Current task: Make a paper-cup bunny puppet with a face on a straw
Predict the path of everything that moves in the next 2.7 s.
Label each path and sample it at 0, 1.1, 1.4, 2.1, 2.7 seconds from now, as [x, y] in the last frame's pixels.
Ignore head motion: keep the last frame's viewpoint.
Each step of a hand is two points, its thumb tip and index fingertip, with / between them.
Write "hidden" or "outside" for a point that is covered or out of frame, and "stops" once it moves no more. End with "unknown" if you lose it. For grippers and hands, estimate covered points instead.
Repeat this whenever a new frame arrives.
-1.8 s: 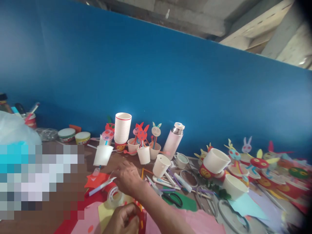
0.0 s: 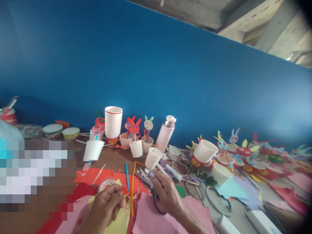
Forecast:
white marker pen: hidden hidden [158, 211] [137, 217] [148, 209]
lavender marker cap: [151, 175] [142, 182] stops
right hand: [152, 177]/[147, 181] [158, 182]/[152, 169] [150, 190]/[140, 193] [139, 204]/[136, 202] [145, 191]/[145, 192]

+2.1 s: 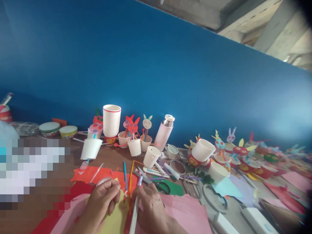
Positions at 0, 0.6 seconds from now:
white marker pen: [135, 215] [145, 206]
right hand: [137, 202]/[134, 200] [143, 189]/[143, 190]

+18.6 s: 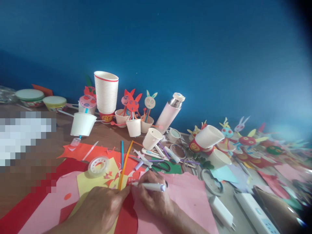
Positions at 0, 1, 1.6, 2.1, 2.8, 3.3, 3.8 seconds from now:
white marker pen: [151, 187] [150, 187] [152, 185] [154, 182] [151, 187] [140, 190] [140, 190]
right hand: [142, 184]/[141, 188] [143, 185]/[141, 188] [145, 184]/[143, 187] [145, 179]/[144, 180] [144, 184]/[140, 171] [137, 191]/[131, 179] [137, 196]/[131, 182]

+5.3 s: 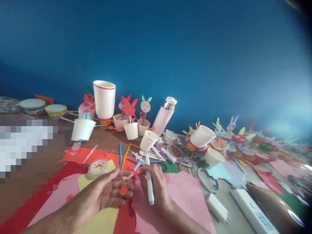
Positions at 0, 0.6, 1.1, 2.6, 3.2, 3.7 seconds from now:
white marker pen: [149, 181] [137, 199] [147, 181] [152, 181] [157, 178] [152, 184]
small red paper face cutout: [124, 190] [126, 193] [131, 180] [133, 186] stops
left hand: [120, 169]/[132, 174] [120, 172]/[134, 174] [125, 178]/[128, 184] [126, 206]/[131, 197] stops
right hand: [143, 178]/[140, 172] [133, 196]/[124, 190] [142, 181]/[139, 171] [143, 180]/[141, 179] [150, 177]/[149, 176] [144, 183]/[143, 187]

